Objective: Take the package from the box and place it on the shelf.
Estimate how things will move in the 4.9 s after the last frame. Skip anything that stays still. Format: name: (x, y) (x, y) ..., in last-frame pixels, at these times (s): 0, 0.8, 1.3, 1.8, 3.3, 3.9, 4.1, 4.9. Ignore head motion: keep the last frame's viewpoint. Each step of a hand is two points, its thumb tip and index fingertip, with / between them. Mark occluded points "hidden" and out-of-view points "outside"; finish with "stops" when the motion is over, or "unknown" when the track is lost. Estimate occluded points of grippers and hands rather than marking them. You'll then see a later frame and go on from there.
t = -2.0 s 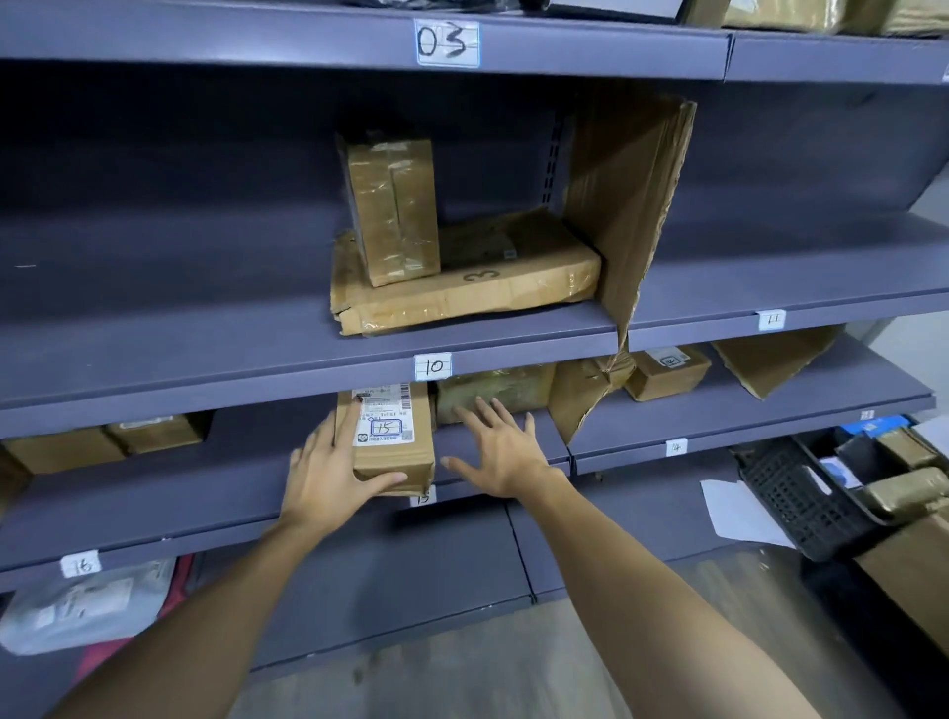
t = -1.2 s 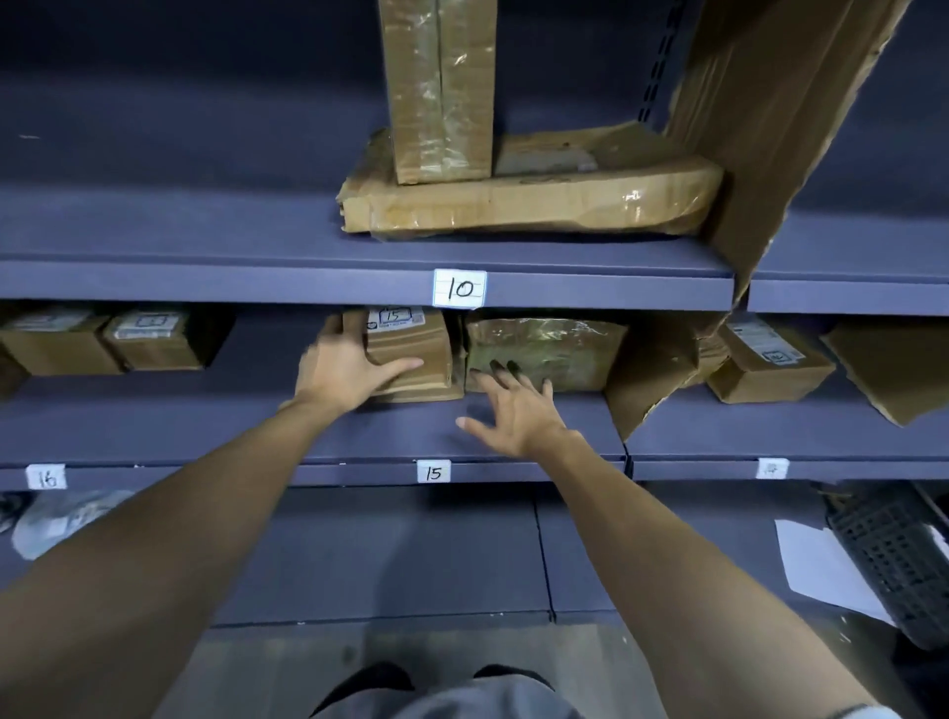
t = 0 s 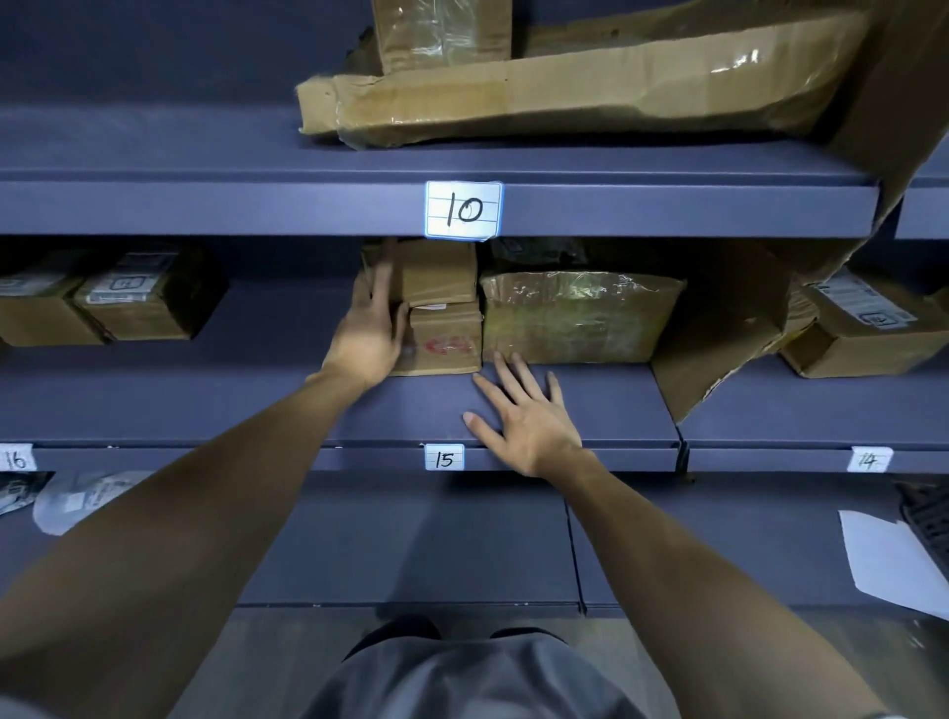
small brown cardboard box labeled 15: (427, 271) (417, 300) (417, 300) (417, 300) hidden hidden hidden hidden
left hand: (404, 302)/(393, 259) (419, 360)/(423, 327) (655, 395)/(648, 343) outside unknown
right hand: (470, 413)/(479, 368) (469, 396)/(497, 345) (695, 418)/(738, 379) outside outside outside unknown

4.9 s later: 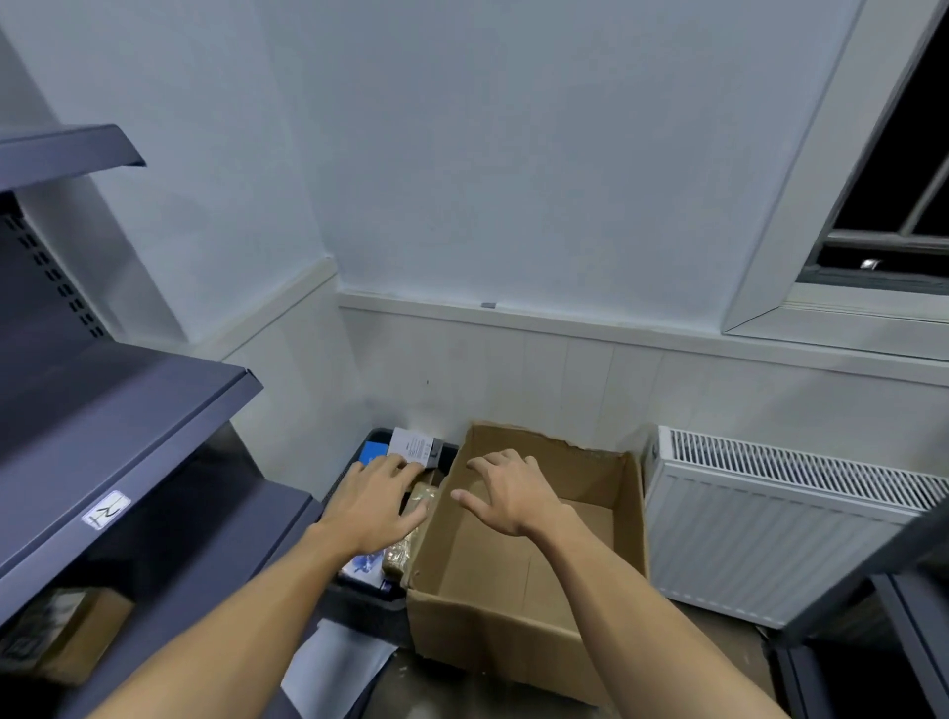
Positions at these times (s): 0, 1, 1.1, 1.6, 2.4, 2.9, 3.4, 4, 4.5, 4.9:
long tape-wrapped brown package labeled 11: (411, 531) (411, 531) (411, 531) (411, 531) (417, 518) (415, 528) (407, 535) (390, 541) (374, 536) (368, 537)
white box with colored dots labeled 04: (414, 448) (414, 448) (414, 448) (414, 448) (414, 448) (414, 448) (414, 448) (414, 448) (410, 445) (384, 463)
left hand: (429, 494)/(422, 459) (385, 437)/(377, 431) (387, 440)/(377, 434) (399, 476)/(388, 475) (415, 558)/(400, 517) (421, 562)/(393, 520) (384, 524)/(379, 536) (369, 520)/(377, 532) (354, 526)/(356, 534) (348, 529)/(343, 535)
right hand: (455, 488)/(473, 461) (404, 436)/(416, 428) (406, 438)/(415, 429) (423, 454)/(425, 444) (415, 489)/(420, 481) (407, 490)/(429, 486) (412, 494)/(422, 493) (399, 481)/(402, 468) (416, 466)/(419, 434) (402, 448)/(405, 448)

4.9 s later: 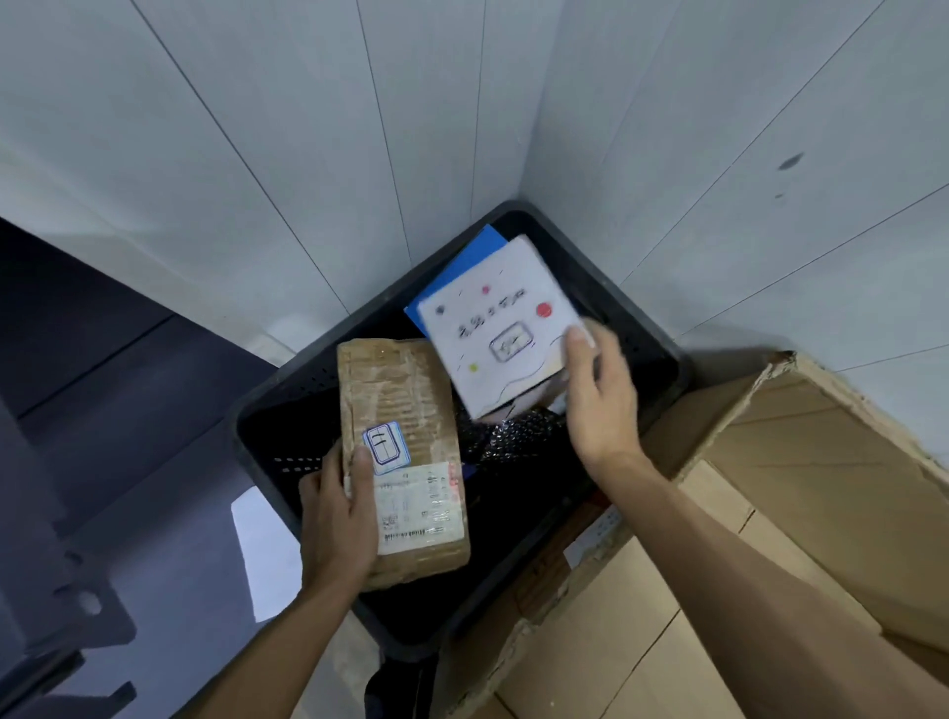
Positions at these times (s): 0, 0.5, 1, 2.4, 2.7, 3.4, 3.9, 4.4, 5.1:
long tape-wrapped brown package labeled 11: (403, 457) (402, 441) (413, 440) (416, 427) (418, 424) (418, 426) (421, 423) (422, 425) (529, 402)
white box with colored dots labeled 04: (504, 329) (484, 354) (496, 358) (505, 358) (521, 355) (509, 361) (511, 361) (541, 356) (746, 314)
left hand: (360, 449)/(354, 433) (364, 439)/(364, 431) (445, 541)/(377, 422) (455, 542)/(389, 435) (452, 535)/(389, 430) (456, 528)/(386, 423) (455, 535)/(392, 424) (463, 542)/(382, 417) (588, 665)/(437, 374)
right hand: (573, 331)/(573, 318) (545, 375)/(551, 342) (554, 381)/(557, 339) (550, 378)/(556, 366) (567, 380)/(571, 337) (494, 417)/(568, 305) (516, 414)/(548, 311) (547, 415)/(599, 306) (796, 412)/(928, 234)

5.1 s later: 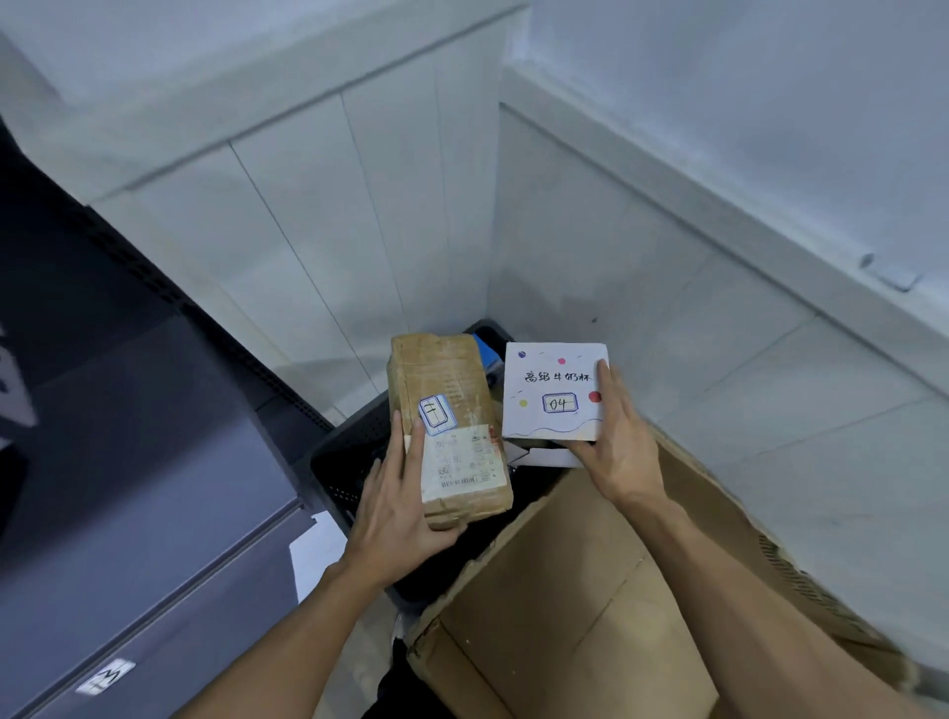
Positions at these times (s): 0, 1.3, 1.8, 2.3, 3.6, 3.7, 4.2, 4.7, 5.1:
long tape-wrapped brown package labeled 11: (449, 428) outside outside hidden hidden hidden hidden hidden hidden
white box with colored dots labeled 04: (555, 394) (449, 592) outside outside hidden hidden hidden hidden hidden
left hand: (471, 528)/(417, 419) outside outside unknown
right hand: (562, 434)/(602, 364) (472, 673)/(539, 492) outside outside unknown

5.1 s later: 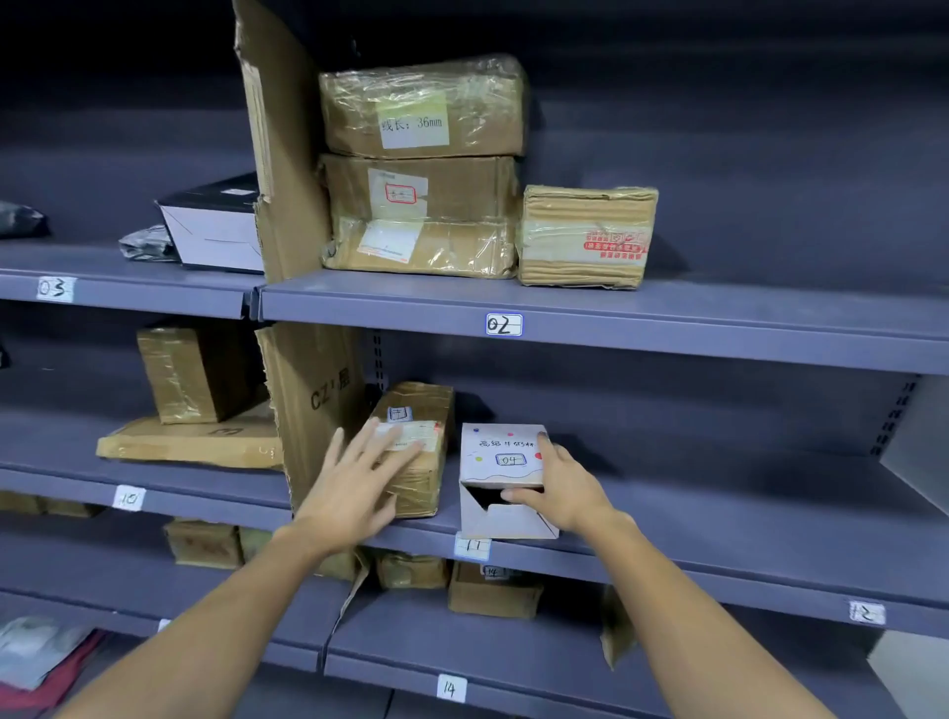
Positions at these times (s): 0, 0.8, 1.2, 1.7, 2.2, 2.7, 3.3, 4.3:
long tape-wrapped brown package labeled 11: (406, 445) (394, 419) (391, 419) (386, 429) stops
white box with colored dots labeled 04: (506, 473) (500, 465) (500, 463) (501, 474) (469, 515) (277, 663) (58, 684) outside
left hand: (394, 504)/(415, 441) (414, 474)/(419, 428) (411, 480)/(423, 421) (440, 505)/(445, 446) (400, 568)/(403, 483) outside/(157, 631) outside outside
right hand: (503, 491)/(541, 429) (499, 480)/(538, 424) (499, 479)/(535, 420) (506, 493)/(533, 434) (473, 539)/(507, 461) (273, 703)/(336, 572) outside/(132, 582) outside

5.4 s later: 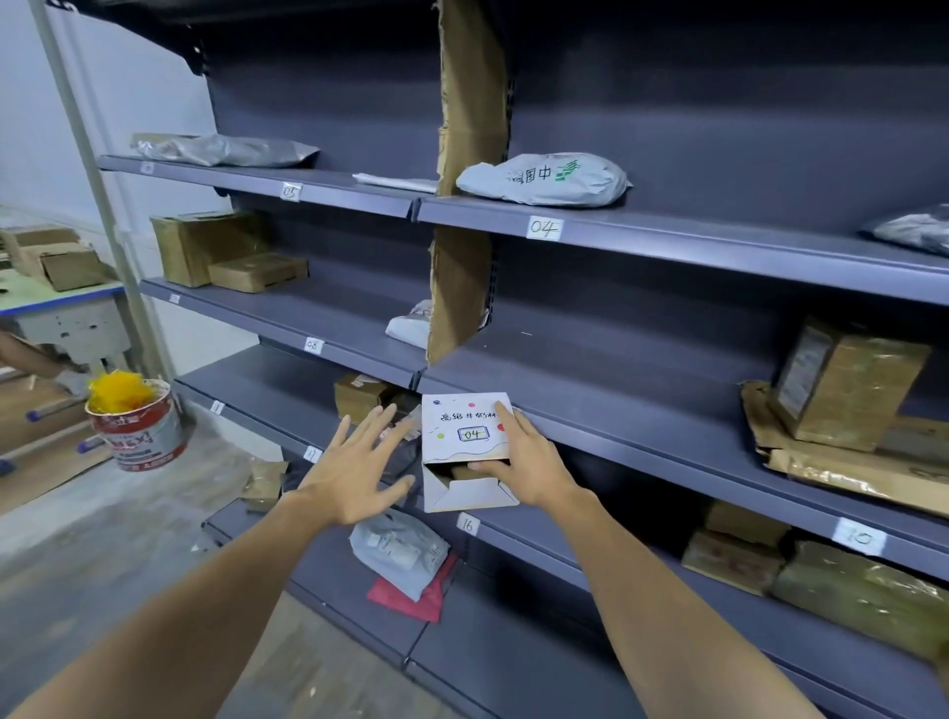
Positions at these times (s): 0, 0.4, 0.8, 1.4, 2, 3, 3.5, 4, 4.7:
white box with colored dots labeled 04: (467, 445) (395, 404) (353, 378) (389, 381) (497, 395) (642, 183) (624, 181) (633, 178) (634, 180)
left hand: (413, 475)/(412, 414) (343, 433)/(350, 383) (298, 392)/(312, 348) (323, 381)/(366, 339) (415, 395)/(469, 343) (537, 224)/(573, 175) (542, 228)/(565, 209) (517, 209)/(569, 196) (534, 214)/(567, 204)
right hand: (470, 462)/(499, 399) (395, 420)/(428, 368) (352, 389)/(385, 343) (381, 394)/(434, 356) (482, 411)/(557, 363) (651, 162)/(688, 129) (622, 148)/(682, 131) (617, 214)/(683, 139) (645, 209)/(681, 147)

